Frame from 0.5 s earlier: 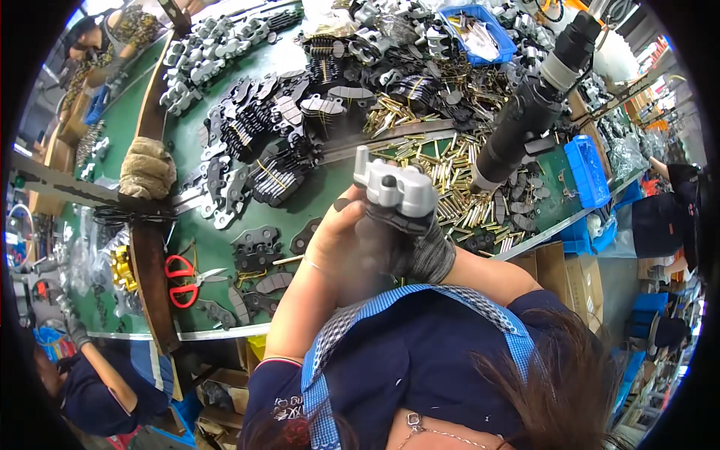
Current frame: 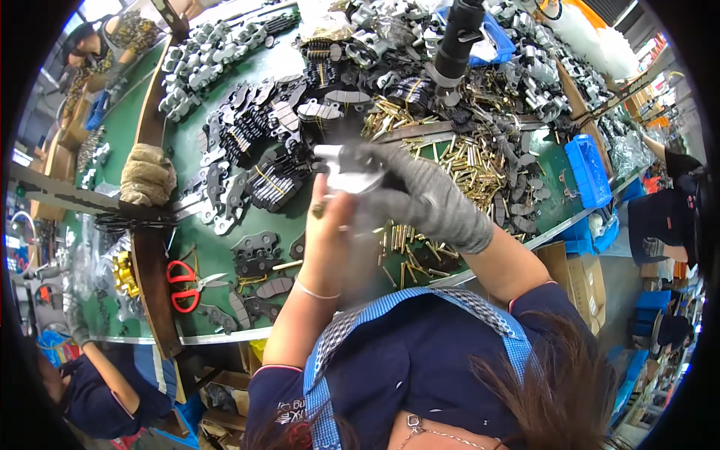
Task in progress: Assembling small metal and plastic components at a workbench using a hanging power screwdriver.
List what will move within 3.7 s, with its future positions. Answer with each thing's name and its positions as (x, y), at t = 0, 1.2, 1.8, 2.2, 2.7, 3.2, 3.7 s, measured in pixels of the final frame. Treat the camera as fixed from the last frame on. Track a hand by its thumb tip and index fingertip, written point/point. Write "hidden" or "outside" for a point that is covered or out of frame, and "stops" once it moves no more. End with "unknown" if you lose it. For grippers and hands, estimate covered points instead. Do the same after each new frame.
silver metal brake caliper: (353, 174) (367, 247) (390, 256) (369, 254) (378, 271) (363, 238) (529, 116)
black power screwdriver: (461, 32) (429, 105) (474, 125) (467, 125) (458, 167) (384, 82) outside
left hand: (322, 190)/(343, 170) (338, 221)/(374, 228) (363, 225)/(396, 230) (347, 218)/(380, 222) (390, 263)/(390, 243) (340, 214)/(367, 214) (400, 208)/(397, 171)
right hand: (380, 191)/(373, 149) (360, 189)/(352, 105) (437, 235)/(366, 123) (429, 226)/(357, 101) (425, 268)/(349, 173) (434, 172)/(426, 91) (551, 117)/(534, 99)

